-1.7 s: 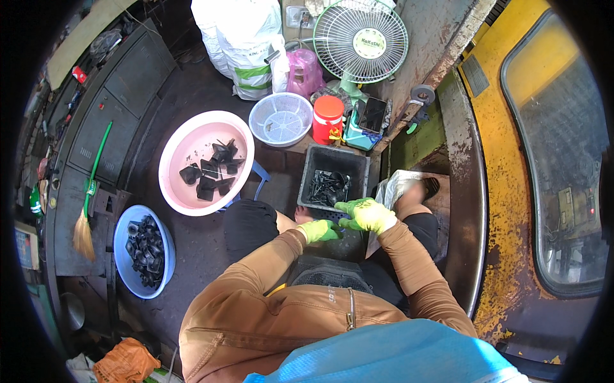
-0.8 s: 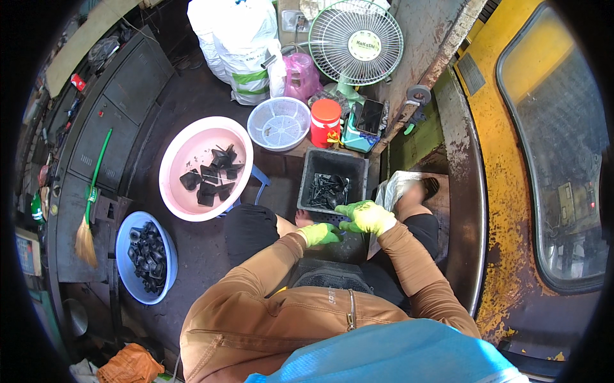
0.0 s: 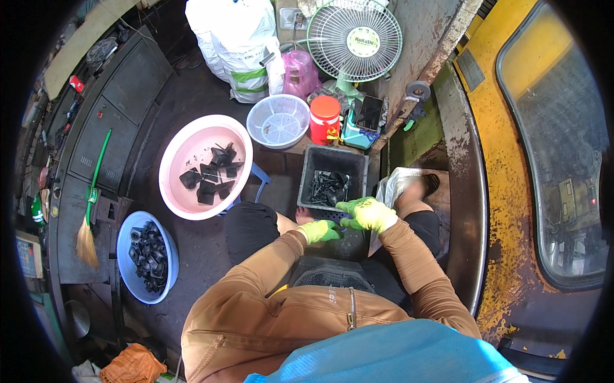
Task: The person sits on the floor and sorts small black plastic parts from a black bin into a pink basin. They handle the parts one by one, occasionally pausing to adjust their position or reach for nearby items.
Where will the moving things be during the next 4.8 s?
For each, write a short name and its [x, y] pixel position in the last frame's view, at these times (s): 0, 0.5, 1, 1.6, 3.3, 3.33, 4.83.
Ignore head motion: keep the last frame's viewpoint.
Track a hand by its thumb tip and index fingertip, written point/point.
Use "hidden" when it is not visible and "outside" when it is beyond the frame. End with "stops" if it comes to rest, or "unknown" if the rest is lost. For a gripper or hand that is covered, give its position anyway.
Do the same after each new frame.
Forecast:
left hand: [327, 240]/[340, 237] [332, 241]/[340, 234] [337, 238]/[333, 231] [326, 240]/[332, 239] stops
right hand: [343, 224]/[339, 204] [343, 222]/[340, 204] [337, 225]/[337, 207] [336, 223]/[337, 214] stops

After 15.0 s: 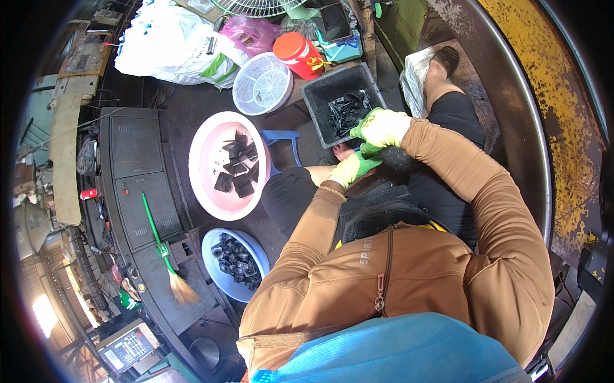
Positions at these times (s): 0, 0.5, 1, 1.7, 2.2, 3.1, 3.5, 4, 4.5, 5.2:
left hand: [373, 170]/[376, 164] [371, 166]/[375, 162] [376, 164]/[378, 159] [380, 164]/[379, 156] [376, 164]/[378, 157] [380, 164]/[379, 158] [372, 165]/[377, 161] [378, 155]/[379, 154] [374, 167]/[379, 162] [352, 129]/[358, 133]
right hand: [369, 149]/[361, 137] [368, 151]/[363, 137] [367, 149]/[360, 135] [369, 149]/[364, 137] [367, 147]/[359, 132] [369, 148]/[360, 133] [368, 128]/[352, 109] unknown

